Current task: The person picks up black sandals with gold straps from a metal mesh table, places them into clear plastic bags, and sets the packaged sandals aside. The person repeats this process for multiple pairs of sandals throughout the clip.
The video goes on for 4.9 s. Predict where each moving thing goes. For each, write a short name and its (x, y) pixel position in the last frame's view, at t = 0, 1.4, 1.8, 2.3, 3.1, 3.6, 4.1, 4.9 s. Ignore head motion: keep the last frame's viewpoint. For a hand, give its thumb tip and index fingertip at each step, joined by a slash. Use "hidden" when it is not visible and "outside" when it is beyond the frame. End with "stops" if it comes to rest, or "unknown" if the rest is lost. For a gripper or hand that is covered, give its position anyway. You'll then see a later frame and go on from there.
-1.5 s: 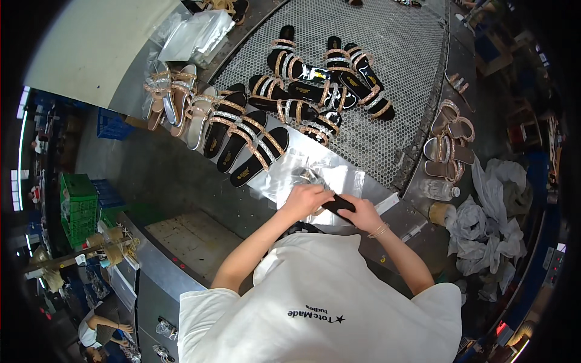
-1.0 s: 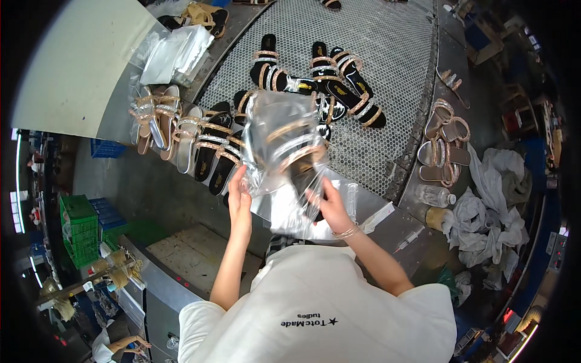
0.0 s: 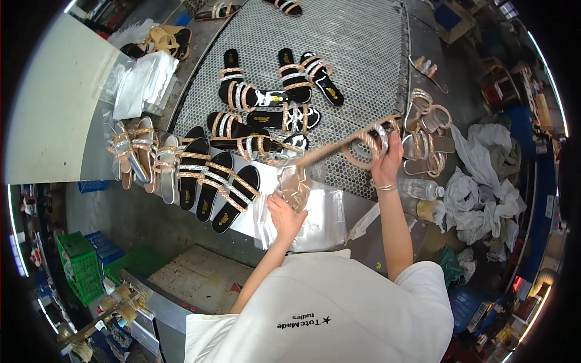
black sandal with gold straps: (294, 186) (148, 344) hidden hidden hidden hidden hidden hidden
clear plastic bag: (290, 181) (140, 341) hidden hidden hidden hidden hidden hidden
black sandal with gold straps: (354, 143) (136, 348) hidden hidden hidden hidden hidden hidden
clear plastic bag: hidden (158, 310) (164, 280) (226, 251) (228, 251) (220, 252) (196, 222) (199, 224)
left hand: (304, 211)/(275, 193) (167, 355)/(155, 343) (187, 293)/(182, 263) (251, 260)/(228, 236) (226, 259)/(230, 260) (217, 250)/(225, 260) (195, 222)/(204, 233) (217, 209)/(216, 211)
right hand: (393, 130)/(388, 137) (297, 203)/(295, 197) (294, 222)/(293, 218) (253, 245)/(247, 224) (244, 247)/(245, 242) (259, 178)/(271, 160) (271, 142)/(281, 134) (269, 113)/(281, 112)

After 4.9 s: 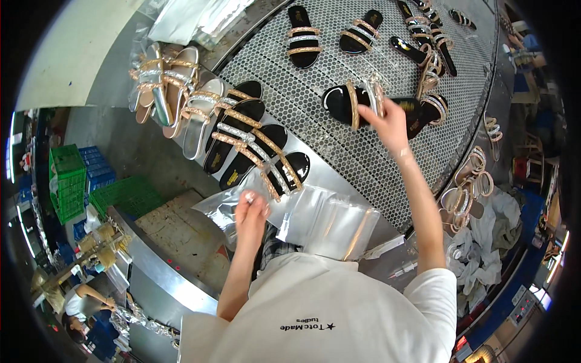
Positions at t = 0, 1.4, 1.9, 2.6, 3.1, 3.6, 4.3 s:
clear plastic bag: (231, 209) (302, 229) (339, 230) (292, 202) (312, 197) (306, 252) (300, 319)
black sandal with gold straps: (363, 104) (331, 229) (349, 223) (298, 211) (316, 202) (309, 256) hidden
black sandal with gold straps: (429, 73) (429, 73) (429, 73) (412, 91) (352, 169) (276, 291) (305, 305)
left hand: (259, 198)/(257, 198) (311, 214)/(315, 211) (323, 272)/(320, 244) (274, 203)/(289, 192) (289, 191)/(298, 170) (221, 253)/(261, 218) (251, 274)/(310, 246)
right hand: (362, 110)/(373, 115) (350, 250)/(357, 244) (341, 241)/(343, 225) (387, 117)/(394, 127) (362, 218)/(368, 193) (314, 306)/(320, 299) (334, 293)/(329, 300)

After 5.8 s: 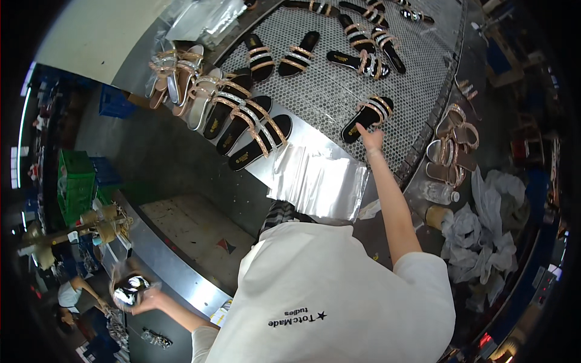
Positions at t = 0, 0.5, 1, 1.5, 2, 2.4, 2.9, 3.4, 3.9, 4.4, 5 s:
clear plastic bag: (130, 286) (172, 291) hidden hidden hidden hidden hidden hidden hidden hidden hidden
black sandal with gold straps: (130, 290) (172, 291) hidden hidden hidden hidden hidden hidden hidden hidden hidden
black sandal with gold straps: (132, 287) (168, 290) hidden hidden hidden hidden hidden hidden hidden hidden hidden
black sandal with gold straps: (368, 119) (384, 126) (381, 201) (383, 205) (383, 205) (383, 205) (383, 205) (358, 186) (318, 167) (264, 142) (270, 159)
clear plastic bag: hidden hidden hidden (316, 184) (307, 186) (303, 185) (297, 191) (298, 176) (305, 151) (263, 144) (272, 165)
black sandal with gold straps: (358, 63) (358, 63) (358, 63) (358, 63) (358, 63) (358, 63) (358, 63) (358, 63) (358, 63) (358, 63) (323, 128)
left hand: (125, 296)/(120, 277) (334, 197)/(333, 189) (341, 189)/(342, 188) (314, 178)/(321, 185) (291, 167)/(302, 172) (297, 176)/(296, 181) (265, 170)/(268, 185) (298, 162)/(307, 162) (326, 198)/(331, 188) (232, 134)/(267, 125) (246, 151)/(274, 145)
right hand: (358, 125)/(375, 131) (366, 150)/(373, 142) (370, 229)/(390, 217) (321, 190)/(326, 175) (325, 185)/(328, 185) (305, 191)/(311, 180) (349, 205)/(361, 200) (351, 218)/(369, 200) (327, 198)/(334, 175) (339, 121)/(344, 109) (353, 122)/(359, 111)

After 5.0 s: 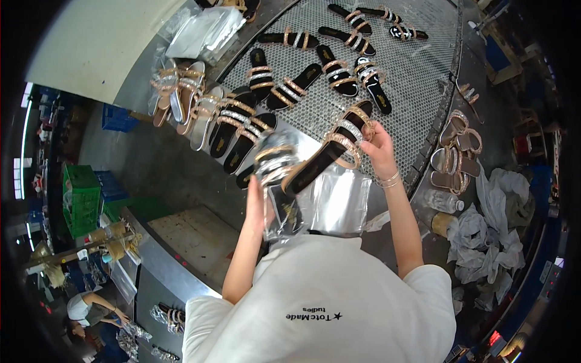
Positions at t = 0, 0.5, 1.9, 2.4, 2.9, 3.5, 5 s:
black sandal with gold straps: (278, 181) (245, 231) hidden hidden hidden hidden hidden
clear plastic bag: (280, 186) (248, 234) hidden hidden hidden hidden hidden
black sandal with gold straps: (329, 150) (219, 214) hidden hidden hidden hidden hidden
clear plastic bag: hidden hidden (322, 206) (320, 194) (310, 169) (310, 196) (260, 146)
black sandal with gold straps: (372, 84) (372, 84) (372, 84) (372, 84) (373, 91) (328, 179) (259, 143)
left hand: (253, 174)/(280, 166) (218, 234)/(225, 223) (314, 186)/(318, 188) (307, 187)/(309, 189) (276, 182)/(278, 193) (287, 176)/(294, 174) (244, 154)/(256, 148)
right hand: (357, 143)/(363, 130) (349, 158)/(349, 151) (330, 193)/(332, 191) (318, 198)/(321, 191) (364, 123)/(377, 117) (354, 199)/(352, 185) (353, 93)/(350, 98)

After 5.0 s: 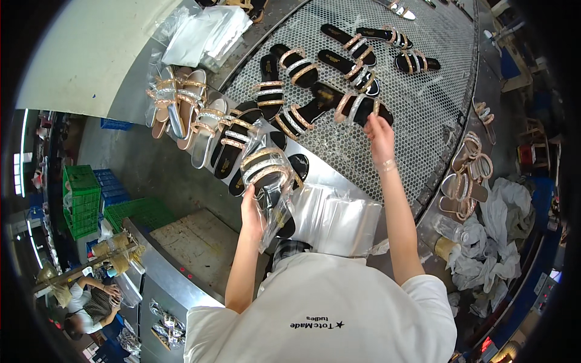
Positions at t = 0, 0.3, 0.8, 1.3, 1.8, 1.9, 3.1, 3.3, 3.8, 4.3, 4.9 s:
clear plastic bag: (270, 181) (286, 203) (258, 262) outside hidden hidden hidden hidden hidden hidden hidden
black sandal with gold straps: (271, 186) (286, 210) (260, 264) outside hidden hidden hidden hidden hidden hidden hidden
black sandal with gold straps: (354, 106) (349, 190) (271, 255) outside hidden hidden hidden hidden hidden hidden hidden
clear plastic bag: hidden hidden hidden hidden (347, 233) (340, 231) (319, 218) (303, 214) (319, 207) (338, 221) (313, 225)
black sandal with gold straps: (300, 118) (300, 118) (300, 118) (300, 118) (300, 118) (300, 118) (300, 118) (300, 118) (307, 122) (384, 172) (333, 231)
left hand: (251, 184)/(263, 175) (265, 198)/(282, 189) (259, 268)/(257, 243) (158, 321)/(149, 300) (352, 241)/(345, 226) (352, 240)/(344, 224) (297, 217)/(299, 224) (274, 218)/(276, 230) (296, 215)/(297, 222) (308, 210)/(318, 207) (327, 239)/(335, 230)
right hand: (371, 116)/(367, 120) (387, 162)/(383, 157) (354, 212)/(345, 205) (370, 234)/(376, 231) (358, 241)/(361, 237) (347, 249)/(348, 243) (324, 224)/(326, 219) (327, 212)/(327, 209) (341, 125)/(333, 103) (384, 216)/(392, 196) (350, 251)/(352, 238)

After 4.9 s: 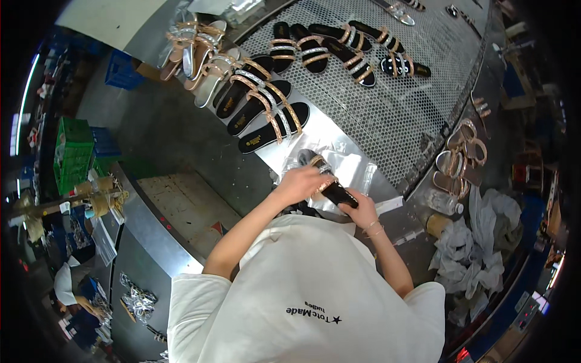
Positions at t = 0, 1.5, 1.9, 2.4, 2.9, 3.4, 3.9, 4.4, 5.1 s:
clear plastic bag: (307, 168) (266, 155) (276, 136) (273, 135) (114, 278) (137, 294) stops
black sandal with gold straps: (327, 180) (269, 162) (278, 139) (279, 147) (118, 279) (140, 295) stops
black sandal with gold straps: (405, 66) (405, 66) (382, 90) (296, 154) (118, 275) (148, 299) stops
clear plastic bag: hidden hidden hidden hidden hidden (329, 178) (331, 178) (257, 160) (209, 156)
left hand: (321, 183)/(329, 175) (270, 161)/(277, 161) (280, 147)/(277, 135) (268, 177)/(285, 163) (124, 292)/(115, 269) (305, 177)/(303, 170) (318, 166)/(321, 168) (239, 158)/(242, 161) (190, 154)/(199, 163)
right hand: (342, 206)/(345, 192) (396, 92)/(410, 83) (381, 97)/(381, 102) (279, 184)/(279, 175) (335, 183)/(334, 179) (340, 184)/(343, 181) (343, 180)/(347, 175) (267, 160)/(271, 158) (275, 87)/(278, 80)

